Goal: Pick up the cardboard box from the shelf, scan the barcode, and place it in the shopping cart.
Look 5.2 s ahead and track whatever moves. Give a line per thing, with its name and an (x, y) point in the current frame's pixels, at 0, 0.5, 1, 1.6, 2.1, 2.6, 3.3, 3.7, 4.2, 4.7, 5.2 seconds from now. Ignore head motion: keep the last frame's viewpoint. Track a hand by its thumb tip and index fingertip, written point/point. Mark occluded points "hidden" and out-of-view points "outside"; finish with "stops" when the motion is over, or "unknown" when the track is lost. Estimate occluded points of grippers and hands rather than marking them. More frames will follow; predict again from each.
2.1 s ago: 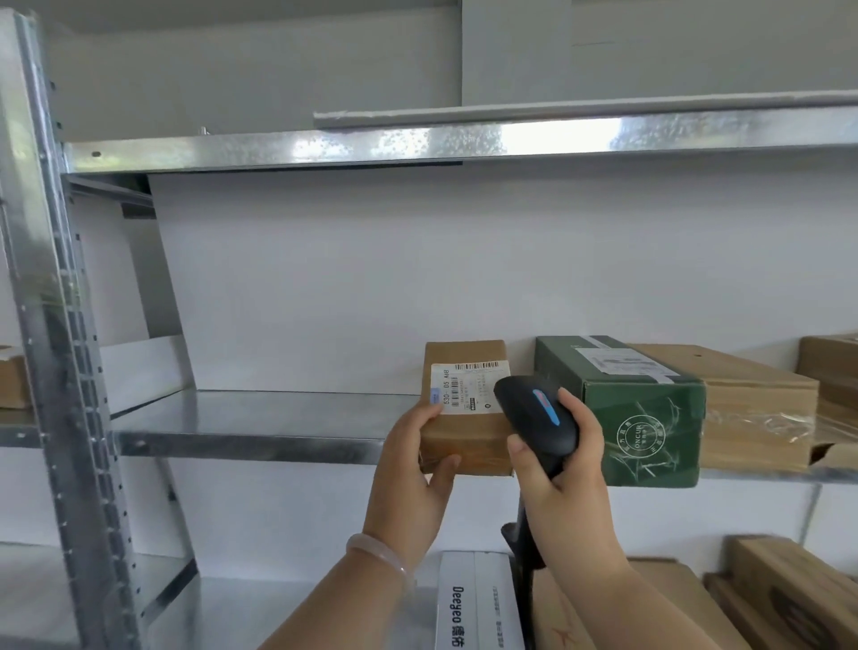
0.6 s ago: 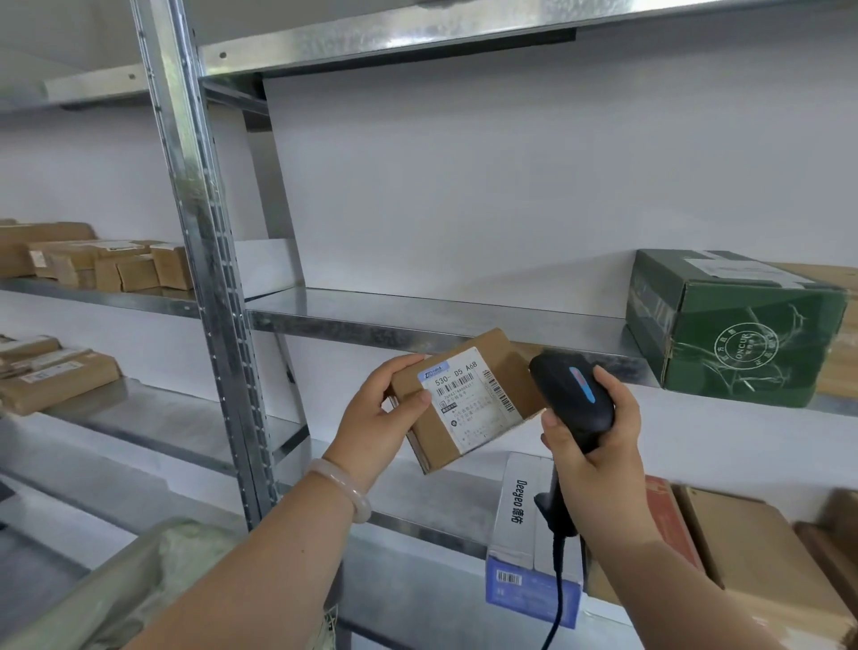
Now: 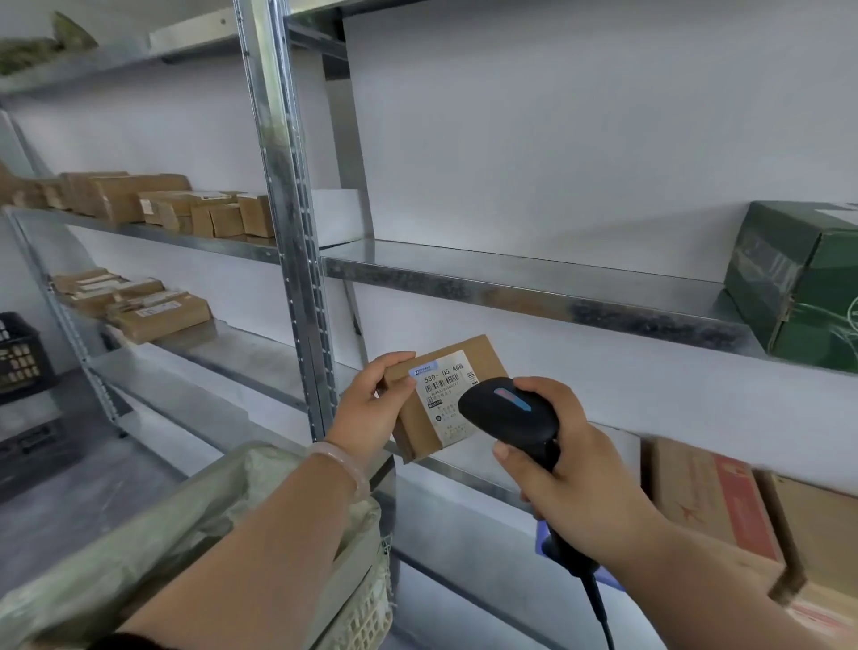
black barcode scanner: (515, 422) (467, 446) (325, 496) outside outside (382, 467) (817, 281) outside outside outside outside
small cardboard box with blue-marked label: (444, 397) (408, 422) (278, 509) outside outside stops
dark green box: (802, 281) (802, 281) (802, 281) (802, 281) (802, 281) (802, 281) (802, 281) outside outside outside (816, 393)
left hand: (409, 375)/(419, 354) (370, 399)/(374, 383) (232, 495)/(226, 481) outside outside (368, 478)/(366, 433) (730, 276)/(724, 212) outside/(833, 181) outside/(801, 242) outside (710, 439)/(706, 373)
right hand: (499, 448)/(512, 390) (450, 468)/(463, 410) (314, 523)/(319, 468) outside/(79, 633) outside/(89, 617) (366, 493)/(383, 442) (759, 319)/outside outside outside outside outside

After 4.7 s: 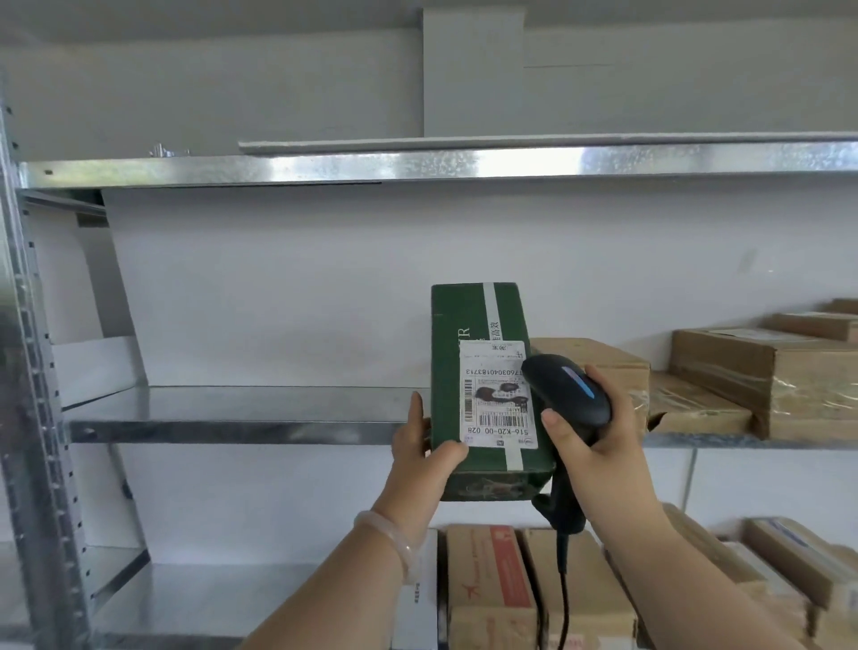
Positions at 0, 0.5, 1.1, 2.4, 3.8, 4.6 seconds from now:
black barcode scanner: (568, 402) (525, 529) (584, 586) outside outside outside
dark green box: (488, 390) (417, 492) (472, 533) (243, 570) outside outside
left hand: (474, 444)/(462, 388) (390, 535)/(390, 480) (434, 572)/(425, 518) (228, 610)/(203, 567) outside outside
right hand: (548, 412)/(582, 367) (501, 555)/(543, 489) (553, 623)/(597, 542) outside outside outside

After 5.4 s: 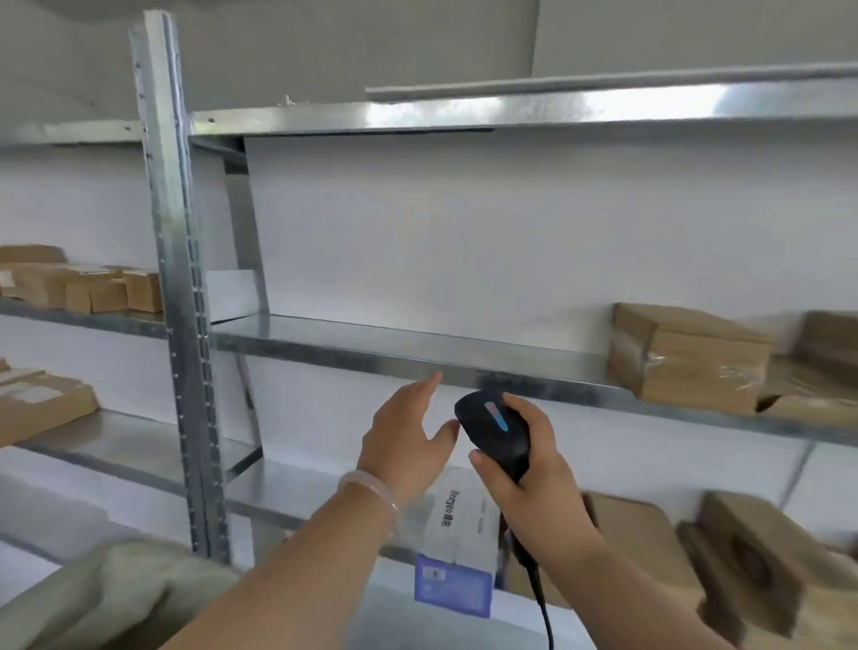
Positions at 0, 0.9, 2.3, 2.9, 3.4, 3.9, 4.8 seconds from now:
black barcode scanner: (495, 432) outside outside (776, 330) (708, 369) (708, 382) (669, 472)
cardboard box with handwritten Chinese on label: (688, 355) (726, 344) (802, 274) (697, 301) (669, 309) (640, 367) (622, 499)
left hand: (454, 413)/(437, 363) (710, 324)/(669, 292) (784, 341)/(666, 282) (634, 366)/(574, 304) (671, 384)/(536, 300) (587, 413)/(520, 353) (548, 506)/(465, 471)
right hand: (479, 457)/(503, 400) (840, 323)/outside outside (759, 338)/(801, 293) (693, 406)/(719, 329) (680, 410)/(724, 350) (644, 503)/(674, 441)

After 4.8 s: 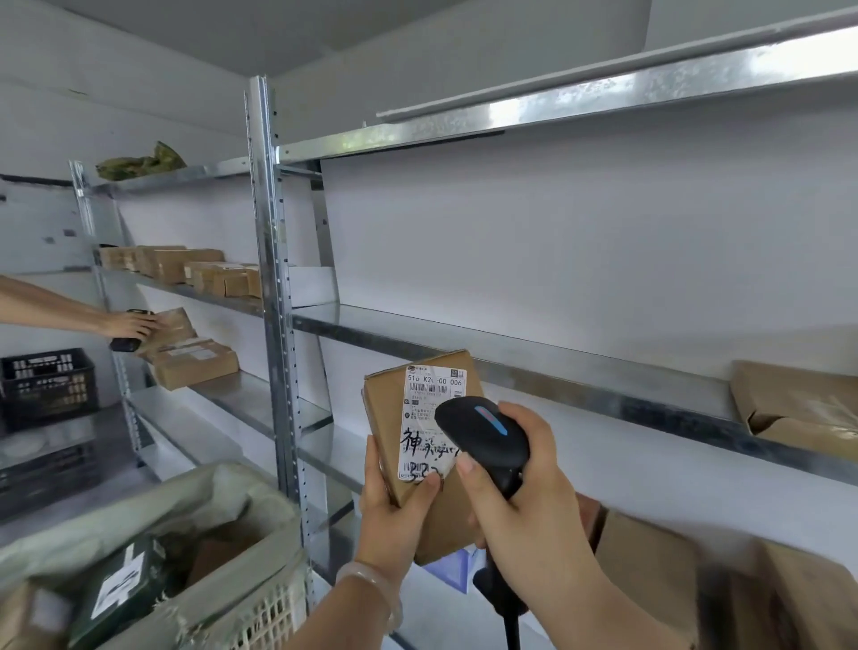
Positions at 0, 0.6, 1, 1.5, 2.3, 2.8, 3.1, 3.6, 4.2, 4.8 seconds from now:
black barcode scanner: (485, 441) (420, 474) (300, 468) (153, 495) outside (205, 455) (369, 415) (731, 410) outside outside
cardboard box with handwritten Chinese on label: (429, 453) (362, 492) (213, 483) (57, 515) outside outside hidden hidden hidden hidden
flat cardboard box marked 7786: (802, 409) (802, 409) (802, 409) (802, 409) (802, 409) (802, 409) (802, 409) (802, 409) (822, 408) (802, 409)
left hand: (440, 472)/(378, 430) (379, 512)/(312, 479) (249, 502)/(198, 498) (77, 541)/(42, 549) outside (201, 476)/(195, 437) (360, 427)/(354, 384) (674, 404)/(656, 333) (815, 413)/(811, 362) (847, 433)/(850, 389)
right hand: (459, 464)/(491, 413) (394, 496)/(422, 450) (280, 488)/(301, 444) (135, 510)/(162, 472) outside/(9, 536) (185, 475)/(211, 432) (357, 432)/(374, 394) (692, 434)/(752, 380) outside outside

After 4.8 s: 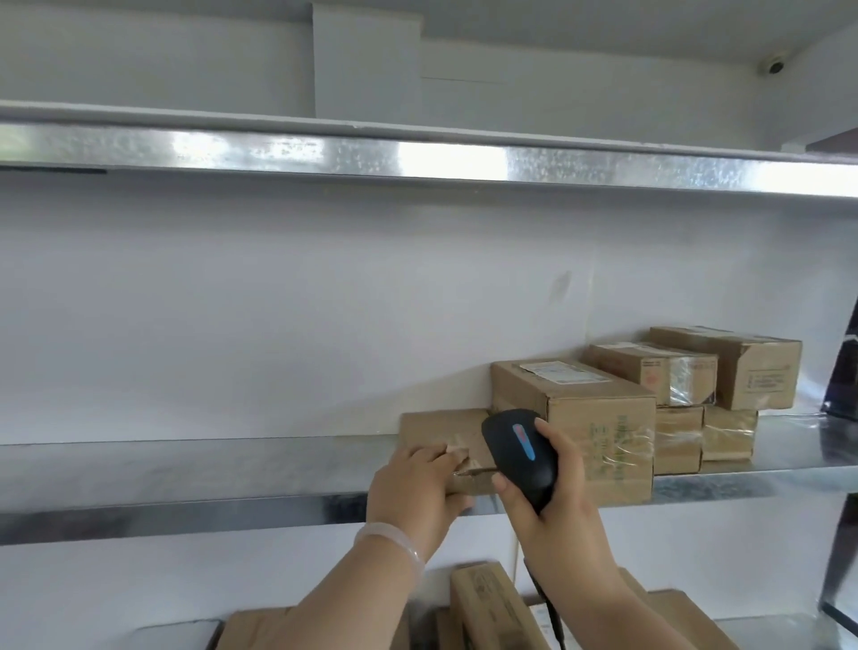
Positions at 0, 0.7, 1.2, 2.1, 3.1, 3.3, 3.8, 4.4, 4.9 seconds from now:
black barcode scanner: (521, 454) (487, 416) (502, 437) (511, 479) (482, 500) (470, 512) (466, 511) (451, 525) (443, 528)
flat cardboard box marked 7786: (449, 449) (380, 421) (391, 427) (424, 491) (428, 520) (424, 540) (419, 526) (402, 539) (380, 567)
left hand: (470, 478)/(467, 434) (397, 502)/(382, 436) (377, 454)/(371, 445) (409, 535)/(402, 486) (365, 498)/(410, 476) (335, 470)/(406, 482) (364, 531)/(370, 483) (376, 551)/(345, 504) (340, 576)/(278, 503)
right hand: (494, 480)/(537, 424) (461, 425)/(506, 379) (479, 447)/(522, 401) (485, 495)/(522, 437) (462, 547)/(491, 461) (454, 556)/(477, 469) (451, 551)/(475, 474) (436, 572)/(461, 488) (427, 575)/(451, 494)

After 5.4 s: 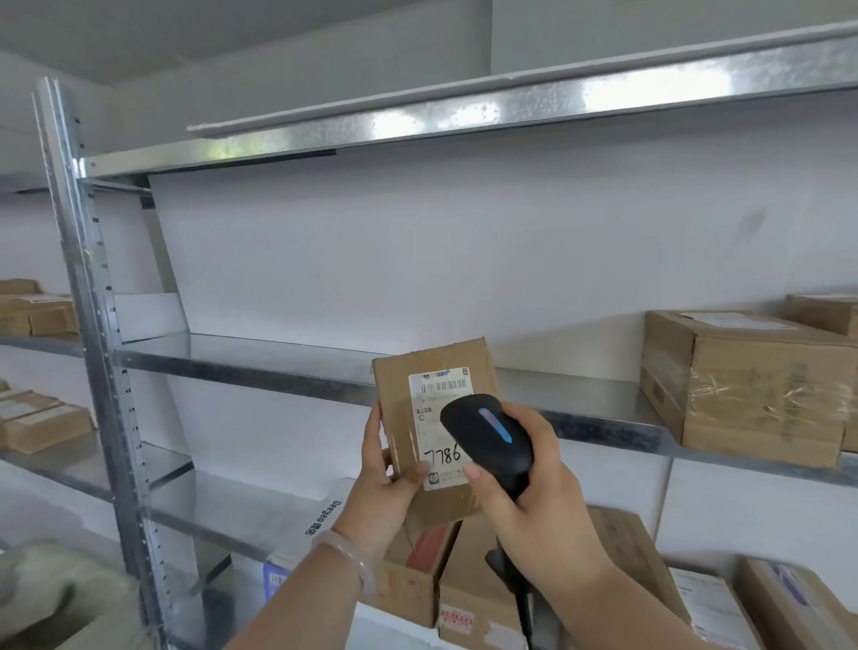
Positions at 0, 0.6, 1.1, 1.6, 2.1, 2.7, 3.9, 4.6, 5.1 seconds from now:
black barcode scanner: (491, 440) (418, 455) (265, 489) outside outside (24, 506) (854, 414) outside outside
flat cardboard box marked 7786: (438, 433) (354, 459) (100, 516) outside outside outside hidden hidden hidden
large taped cardboard box with green print: (748, 386) (748, 386) (748, 386) (748, 386) (748, 386) (748, 386) (748, 386) (727, 375) (745, 348)
left hand: (427, 459)/(385, 398) (364, 486)/(316, 430) (194, 532)/(138, 475) outside outside (14, 521)/(9, 464) (660, 422)/(634, 336) (736, 367)/(691, 293) (730, 385)/(725, 319)
right hand: (470, 472)/(500, 410) (395, 486)/(424, 430) (246, 516)/(278, 454) outside outside outside/(43, 475) (788, 448)/outside (834, 340)/outside outside

